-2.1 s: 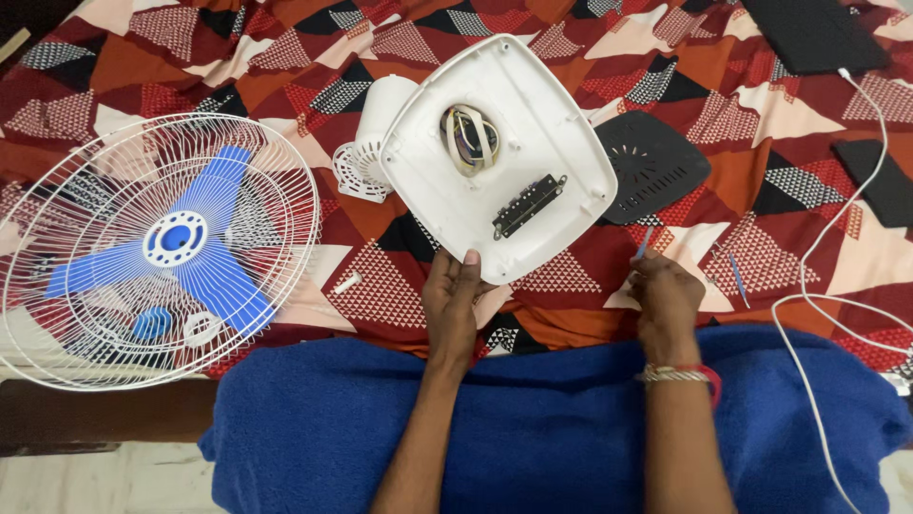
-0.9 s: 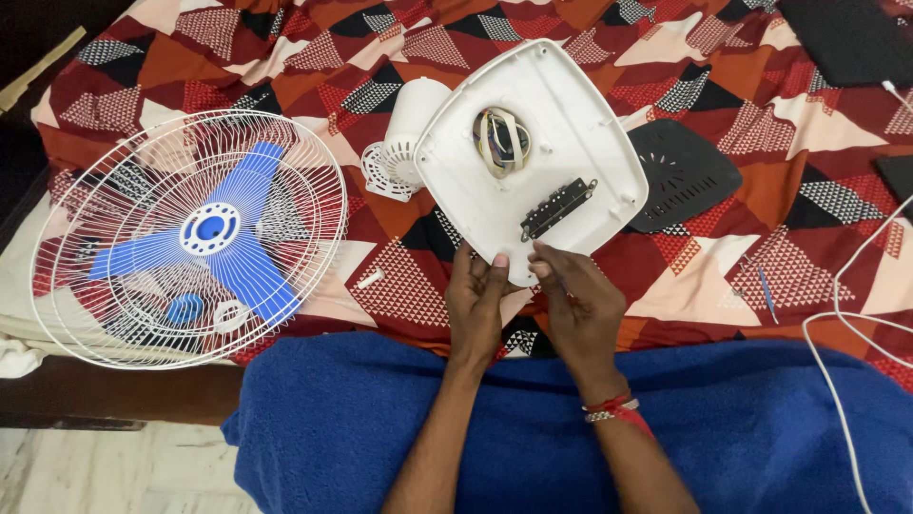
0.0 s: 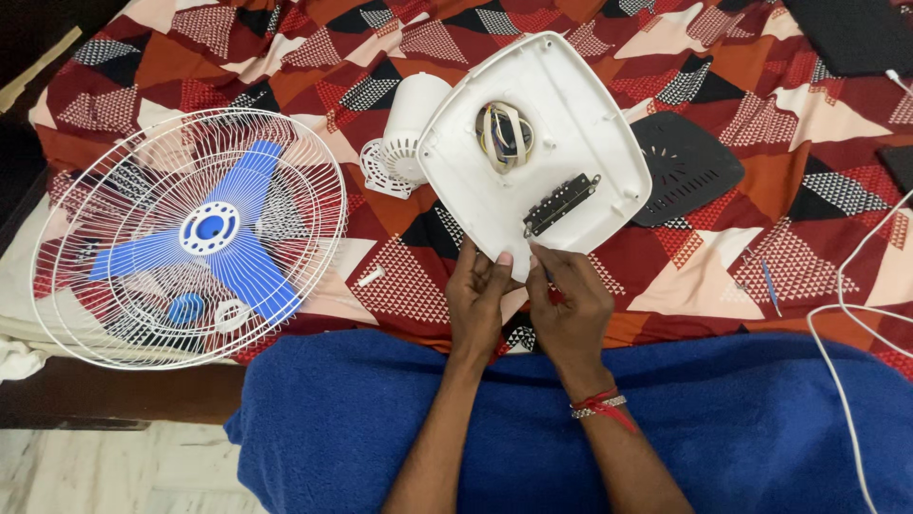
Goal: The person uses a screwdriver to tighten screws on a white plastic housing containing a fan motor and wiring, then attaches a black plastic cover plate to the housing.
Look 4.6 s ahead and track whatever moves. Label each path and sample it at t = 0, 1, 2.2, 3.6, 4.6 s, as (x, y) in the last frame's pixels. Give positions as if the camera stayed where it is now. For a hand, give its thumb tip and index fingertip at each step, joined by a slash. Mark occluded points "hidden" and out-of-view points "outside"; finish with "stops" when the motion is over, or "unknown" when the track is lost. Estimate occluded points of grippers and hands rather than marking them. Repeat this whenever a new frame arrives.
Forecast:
white plastic fan base housing: (534, 154) (543, 157) (549, 165) stops
small blue screwdriver: (546, 271) (554, 274) (557, 273) (549, 253) (549, 251)
left hand: (508, 253)/(491, 216) (513, 258)/(501, 220) (513, 261)/(507, 228) stops
right hand: (533, 260)/(535, 240) (541, 262)/(544, 242) (543, 254)/(559, 271) (547, 258)/(550, 251) (554, 253)/(556, 266)

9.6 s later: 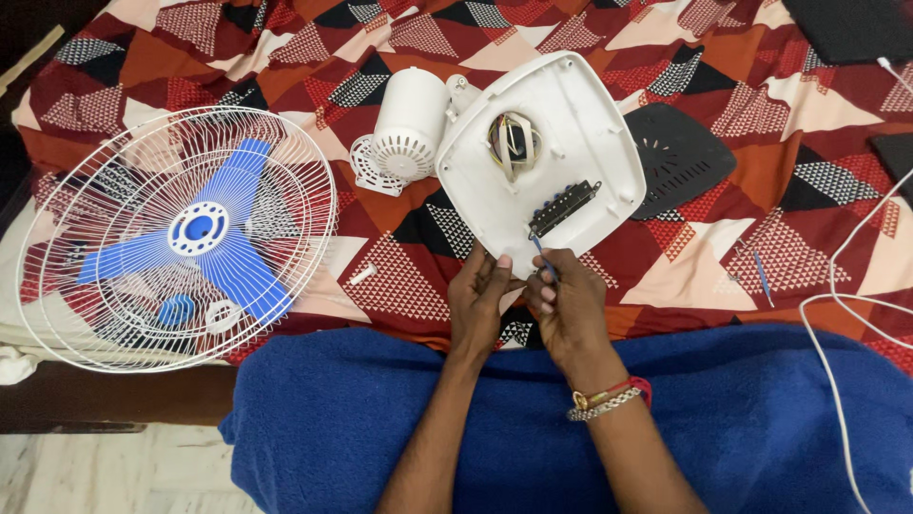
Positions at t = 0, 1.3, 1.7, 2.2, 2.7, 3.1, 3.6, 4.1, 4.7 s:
right hand: (549, 255)/(541, 265) (537, 260)/(538, 259) (544, 255)/(536, 258) (539, 252)/(544, 247) (544, 245)/(541, 249) (544, 249)/(551, 250) (530, 250)/(541, 247) (535, 254)/(537, 243) (541, 253)/(554, 244)

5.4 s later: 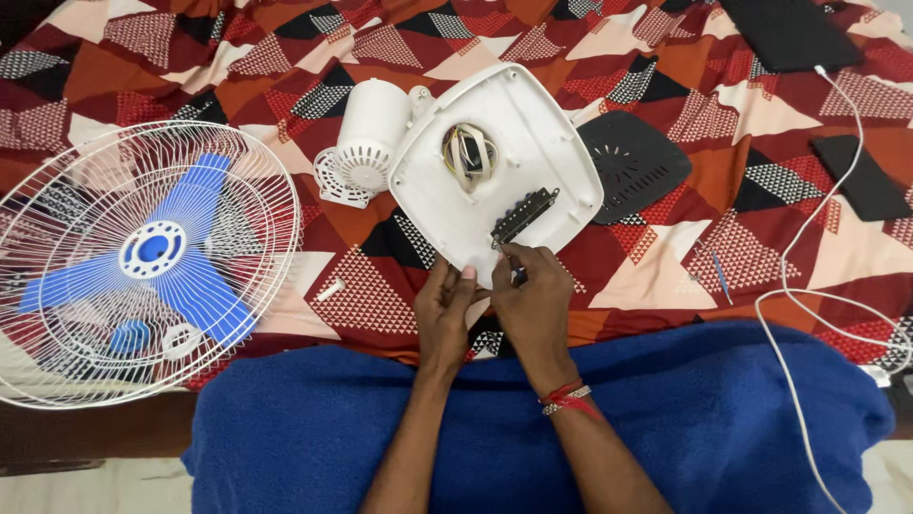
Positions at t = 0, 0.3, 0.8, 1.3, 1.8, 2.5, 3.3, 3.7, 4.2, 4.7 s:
right hand: (500, 259)/(504, 247) (497, 247)/(508, 249) (502, 247)/(507, 252) (499, 249)/(508, 246) (499, 244)/(508, 252) (508, 262)/(497, 265) (504, 262)/(501, 276) (499, 253)/(499, 271) (519, 254)/(503, 262) (508, 256)/(511, 252)

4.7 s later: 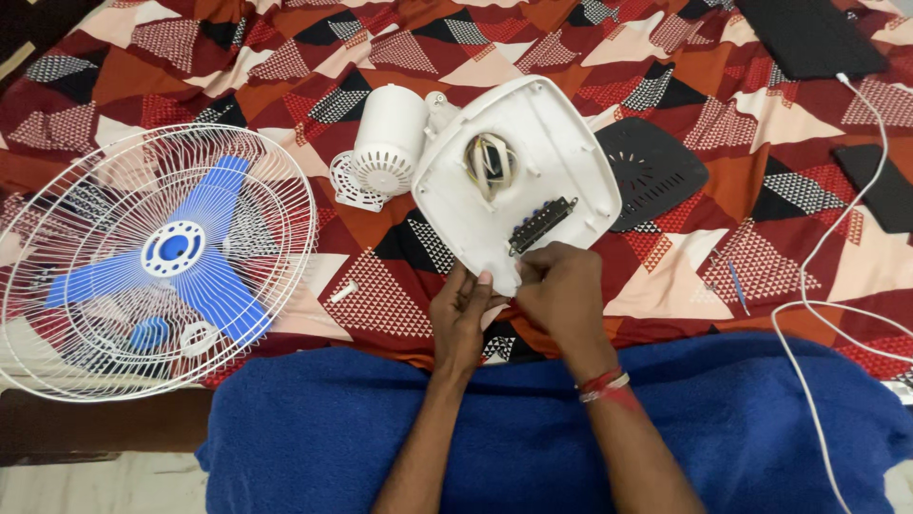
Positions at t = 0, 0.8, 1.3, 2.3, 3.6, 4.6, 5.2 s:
small blue screwdriver: (521, 264) (524, 276) (517, 265) (544, 267) stops

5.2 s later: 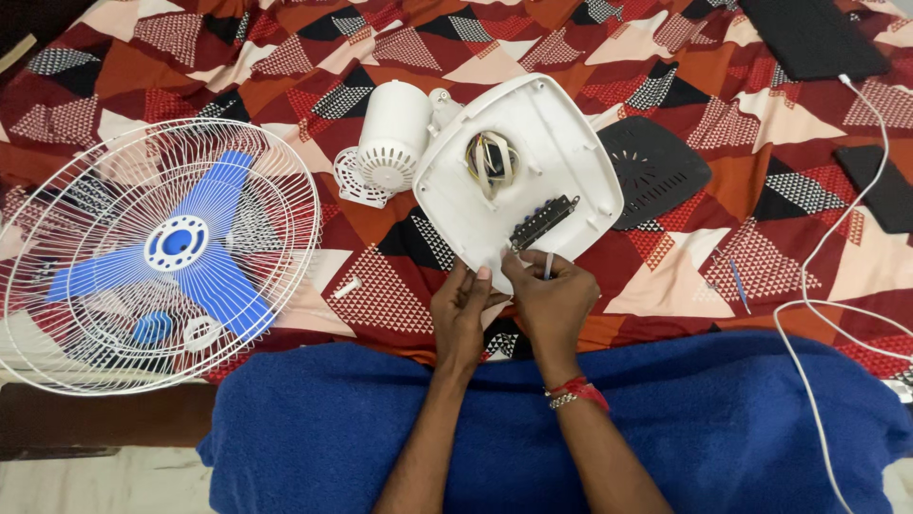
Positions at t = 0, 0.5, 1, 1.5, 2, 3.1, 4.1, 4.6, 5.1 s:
small blue screwdriver: (548, 266) (547, 263) (620, 250) hidden hidden (763, 283) (753, 290) (767, 287) (762, 287)
right hand: (512, 254)/(525, 262) (515, 249)/(525, 251) (580, 245)/(589, 246) (747, 274)/(750, 276) (745, 277)/(750, 280) (726, 283)/(736, 270) (717, 297)/(726, 278) (733, 291)/(740, 272) (728, 289)/(733, 278)

